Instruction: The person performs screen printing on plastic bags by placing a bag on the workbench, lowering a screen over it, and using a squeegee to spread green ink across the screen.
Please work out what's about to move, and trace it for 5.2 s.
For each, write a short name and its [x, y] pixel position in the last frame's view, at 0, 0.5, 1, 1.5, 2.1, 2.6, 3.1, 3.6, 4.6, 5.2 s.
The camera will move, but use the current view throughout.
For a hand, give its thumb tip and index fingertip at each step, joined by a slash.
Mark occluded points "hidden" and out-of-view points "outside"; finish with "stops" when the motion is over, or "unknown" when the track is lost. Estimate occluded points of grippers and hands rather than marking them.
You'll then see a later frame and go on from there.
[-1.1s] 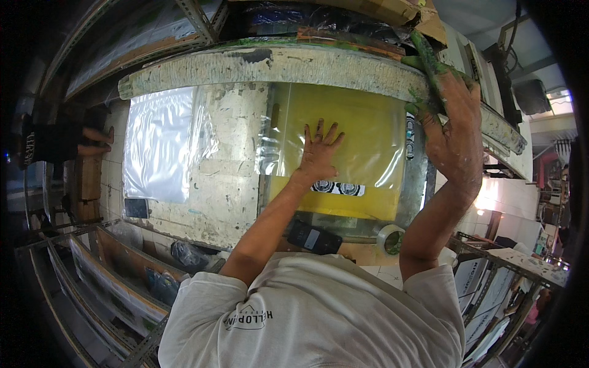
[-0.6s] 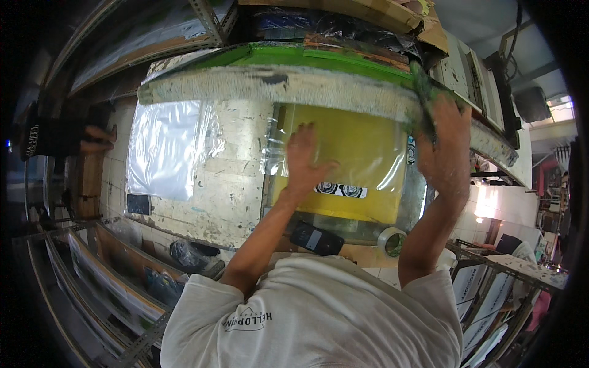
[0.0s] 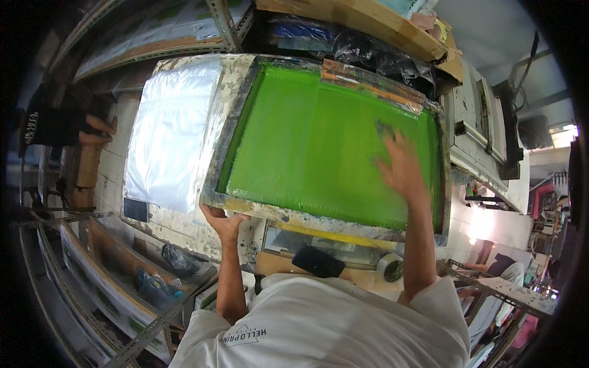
screen printing frame with green mesh: [329, 147] [325, 146] [330, 147] [332, 149] [329, 147] [335, 151] [372, 114] [384, 101] [343, 84] [339, 79]
wooden squeegee: [373, 86] [373, 87] [363, 199] [360, 208] [369, 100] [391, 82] [391, 82] [391, 82] hidden hidden
clear plastic bag: [353, 178] [353, 178] [353, 178] [353, 178] [353, 178] [353, 178] [353, 178] [361, 167] [180, 145] [67, 151]
left hand: [248, 211]/[204, 194] [253, 210]/[212, 193] [256, 211]/[213, 192] [258, 211]/[203, 190] [252, 210]/[212, 192] [243, 211]/[203, 198] [228, 147]/[187, 130] [285, 182]/[283, 180] [164, 187]/[156, 187] [196, 169]/[193, 166]
right hand: [379, 160]/[384, 133] [375, 92]/[369, 74] [369, 199]/[365, 189] [363, 214]/[361, 189] [372, 116]/[373, 90] [374, 120]/[381, 89] [453, 186]/[458, 151] [467, 160]/[474, 122] [471, 160]/[480, 128] [473, 157]/[482, 126]

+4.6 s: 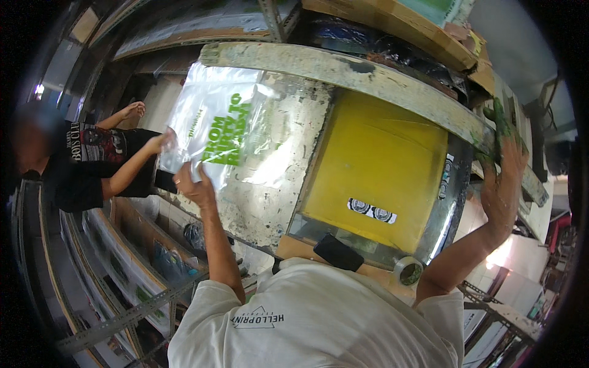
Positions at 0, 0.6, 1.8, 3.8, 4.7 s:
screen printing frame with green mesh: [377, 81] [374, 77] [416, 92] [362, 145] [365, 143]
wooden squeegee: hidden hidden hidden [413, 100] [389, 200]
clear plastic bag: [221, 124] [107, 117] hidden hidden hidden
clear plastic bag: hidden [216, 122] [377, 154] hidden hidden
left hand: [199, 163]/[192, 161] [233, 150]/[231, 147] [387, 198]/[399, 176] [273, 192]/[246, 174] [280, 193]/[250, 171]
right hand: [492, 162]/[501, 131] [494, 160]/[503, 130] [489, 154]/[500, 117] [408, 104]/[402, 89] [385, 210]/[385, 189]

